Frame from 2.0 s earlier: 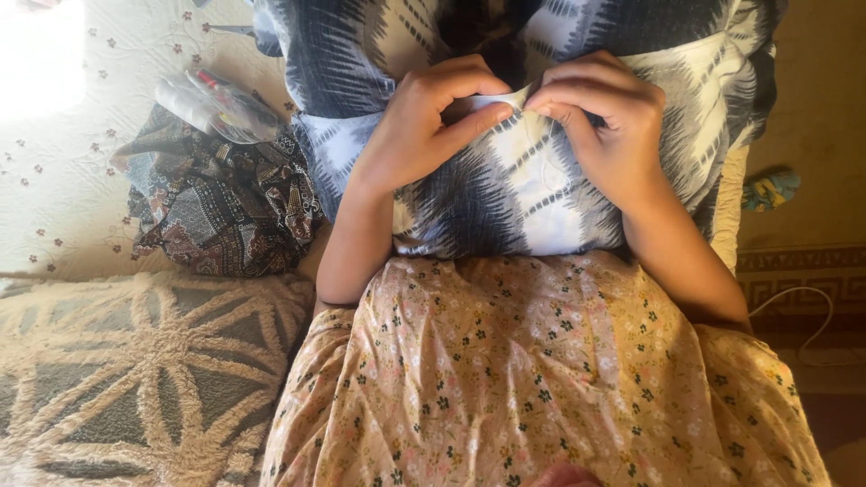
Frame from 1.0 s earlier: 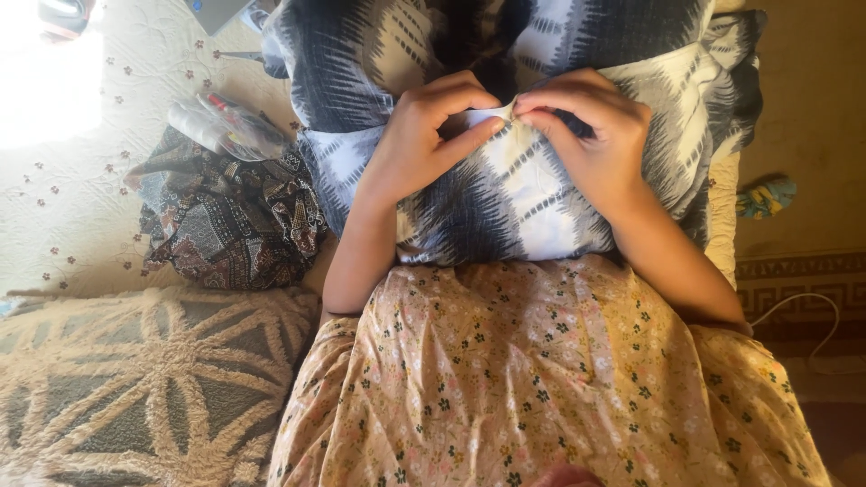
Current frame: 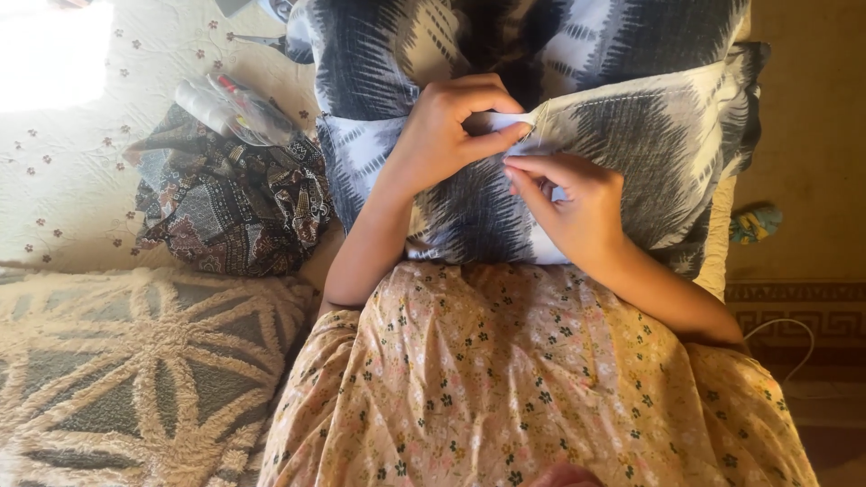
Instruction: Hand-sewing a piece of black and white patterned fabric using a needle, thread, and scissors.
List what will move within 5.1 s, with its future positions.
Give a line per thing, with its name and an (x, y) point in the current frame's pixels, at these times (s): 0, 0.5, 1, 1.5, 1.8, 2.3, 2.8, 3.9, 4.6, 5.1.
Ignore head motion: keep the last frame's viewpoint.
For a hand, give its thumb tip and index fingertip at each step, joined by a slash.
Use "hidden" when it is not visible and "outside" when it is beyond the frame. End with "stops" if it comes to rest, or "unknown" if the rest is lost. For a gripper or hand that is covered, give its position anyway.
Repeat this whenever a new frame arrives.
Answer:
black and white patterned fabric: (521, 189) (524, 190) (529, 188) (532, 189) (531, 188) (529, 189) (525, 182) (530, 168) (523, 179) (525, 178)
sewing needle: (560, 128) (580, 122) (599, 115) hidden hidden hidden hidden hidden hidden hidden
strand of white thread: (518, 146) (532, 139) (567, 118) (539, 128) (534, 129) hidden hidden hidden (444, 124) (472, 113)
left hand: (527, 127)/(518, 124) (525, 128)/(519, 124) (522, 128)/(518, 130) (523, 131)/(519, 128) (524, 130)/(522, 127) (521, 131)/(521, 125) (516, 112)/(517, 104) (537, 205)/(537, 214) (405, 102)/(444, 113) (428, 104)/(451, 116)
right hand: (511, 171)/(507, 161) (538, 143)/(535, 150) (617, 105)/(609, 106) (549, 117)/(555, 107) (542, 120)/(549, 110) (520, 137)/(521, 130) (604, 148)/(594, 154) (538, 288)/(529, 281) (537, 100)/(544, 47) (531, 95)/(578, 8)

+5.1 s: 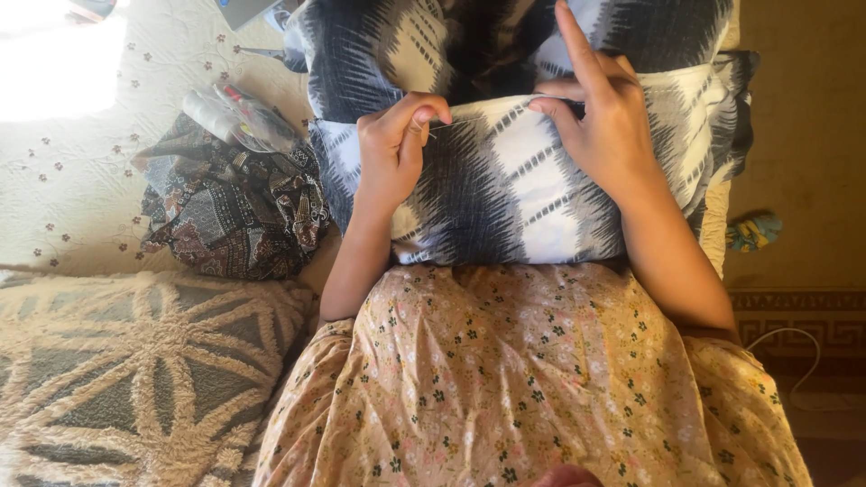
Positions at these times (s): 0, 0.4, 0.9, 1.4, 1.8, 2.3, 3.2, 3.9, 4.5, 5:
black and white patterned fabric: (521, 183) (516, 182) (515, 182) (509, 178) (514, 184) (508, 184) (512, 187) (516, 189) (515, 189) (482, 185)
strand of white thread: (467, 118) (483, 119) (439, 144) (432, 200) (441, 208) (431, 216) (436, 214) (430, 208) (431, 215) hidden
left hand: (424, 109)/(447, 121) (431, 118)/(461, 130) (427, 106)/(448, 114) (412, 176)/(435, 181) (496, 111)/(484, 106) (487, 110)/(483, 111) (468, 111)/(465, 122) (462, 157)/(466, 170) (473, 143)/(472, 157) (315, 151)/(338, 160)
right hand: (525, 102)/(567, 18) (514, 108)/(559, 16) (518, 97)/(578, 1) (519, 96)/outside (515, 100)/(581, 0) (510, 100)/outside (516, 103)/(566, 11) (521, 101)/(559, 18) (526, 93)/(565, 12) (532, 102)/(570, 11)

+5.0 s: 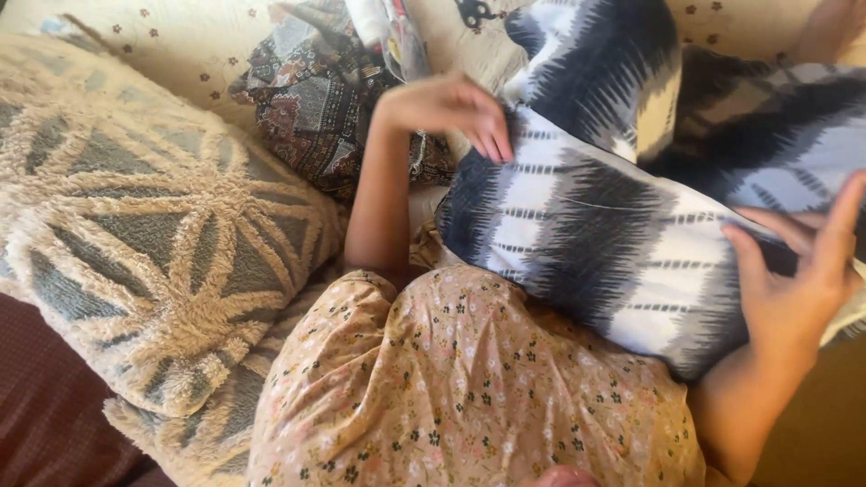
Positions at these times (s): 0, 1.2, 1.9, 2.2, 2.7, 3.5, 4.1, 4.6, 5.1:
black and white patterned fabric: (629, 257) (659, 262) (668, 279) (652, 275) (657, 270) (661, 266) (657, 264) (662, 265) (677, 279)
black-handled scissors: (471, 8) (389, 34) (690, 275) (756, 304) (667, 287) (662, 286) (660, 283) (661, 287) (643, 322)
left hand: (500, 130)/(506, 148) (412, 44)/(420, 88) (708, 344)/(679, 314) (685, 214)/(686, 200) (694, 209)/(692, 214) (691, 208)/(694, 216) (691, 208)/(692, 216) (694, 206)/(694, 215) (646, 167)/(639, 183)
right hand: (726, 217)/(863, 178) (780, 279)/(777, 273) (678, 308)/(701, 300) (728, 352)/(694, 329) (667, 334)/(631, 328) (655, 323)/(633, 325) (650, 317)/(632, 322) (647, 324)/(632, 326) (671, 347)/(686, 332)

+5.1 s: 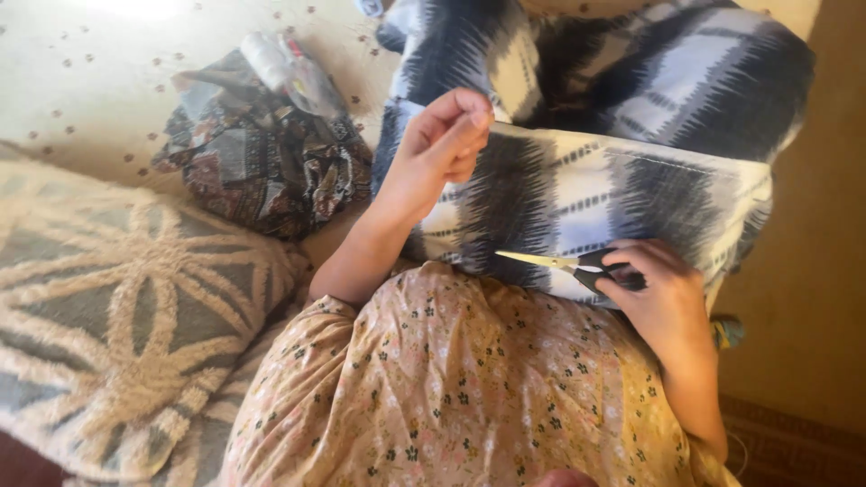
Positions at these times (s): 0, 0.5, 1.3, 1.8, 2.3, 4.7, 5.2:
black-handled scissors: (571, 265) (551, 253) (544, 228) stops
sewing needle: hidden hidden (533, 231) (555, 224) (546, 217) hidden hidden
left hand: (482, 116)/(485, 131) (456, 124)/(470, 132) (462, 81)/(479, 77) (402, 101)/(412, 110) (475, 166)/(476, 156) unknown
right hand: (598, 279)/(605, 261) (588, 266)/(599, 257) (526, 244)/(519, 235) (567, 230)/(559, 205) (558, 216)/(557, 214) (610, 177)/(606, 180) (569, 171)/(567, 171)

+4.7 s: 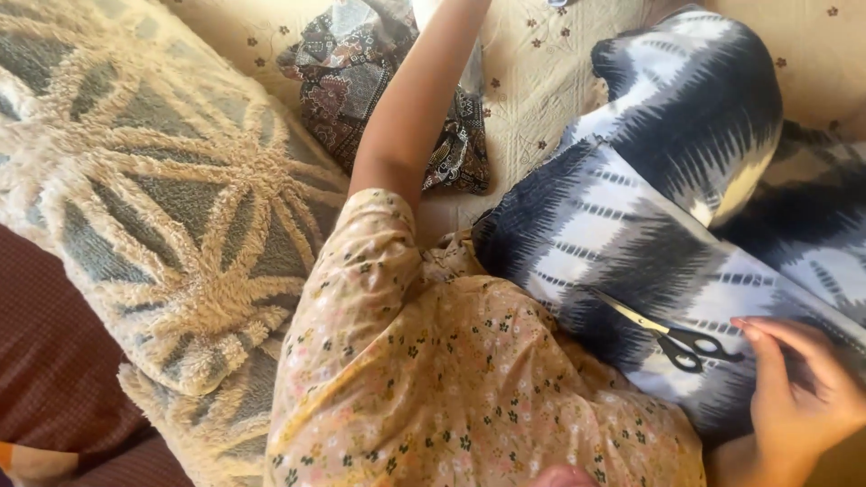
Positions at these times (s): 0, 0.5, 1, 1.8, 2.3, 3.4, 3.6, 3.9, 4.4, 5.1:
white thread spool with red core: (425, 14) hidden hidden outside (742, 234) (746, 219) (748, 220) (736, 243) (726, 309) (703, 327)
right hand: (758, 318)/(754, 320) (722, 295)/(722, 295) (761, 287)/(757, 296) outside outside outside outside outside outside (760, 364)/(775, 363)

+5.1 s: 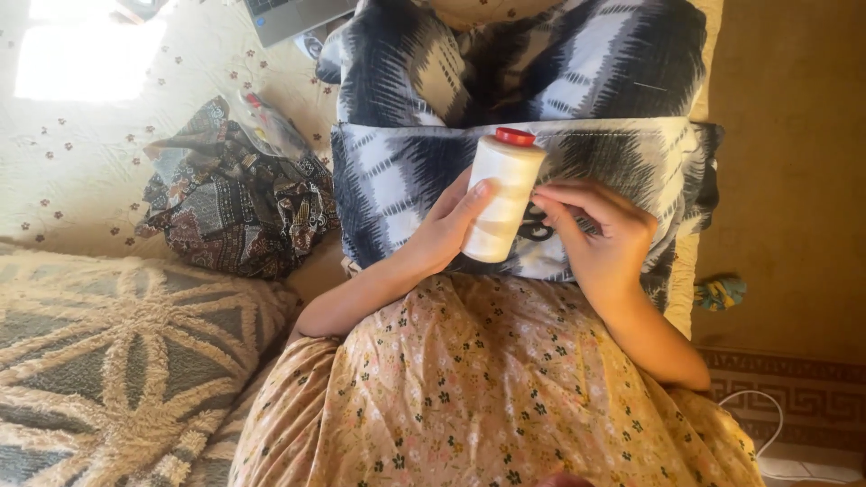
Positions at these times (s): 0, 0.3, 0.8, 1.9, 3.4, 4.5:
white thread spool with red core: (502, 198) (505, 221) (476, 216) (453, 207) (439, 199) (367, 179)
left hand: (493, 177)/(512, 144) (512, 209)/(530, 191) (467, 213)/(491, 185) (467, 240)/(475, 170) (408, 171)/(427, 133) (307, 146)/(336, 121)
right hand: (540, 194)/(544, 185) (573, 191)/(570, 193) (772, 191)/(768, 201) (541, 266)/(531, 272) (491, 247)/(491, 193) (657, 249)/(706, 178)

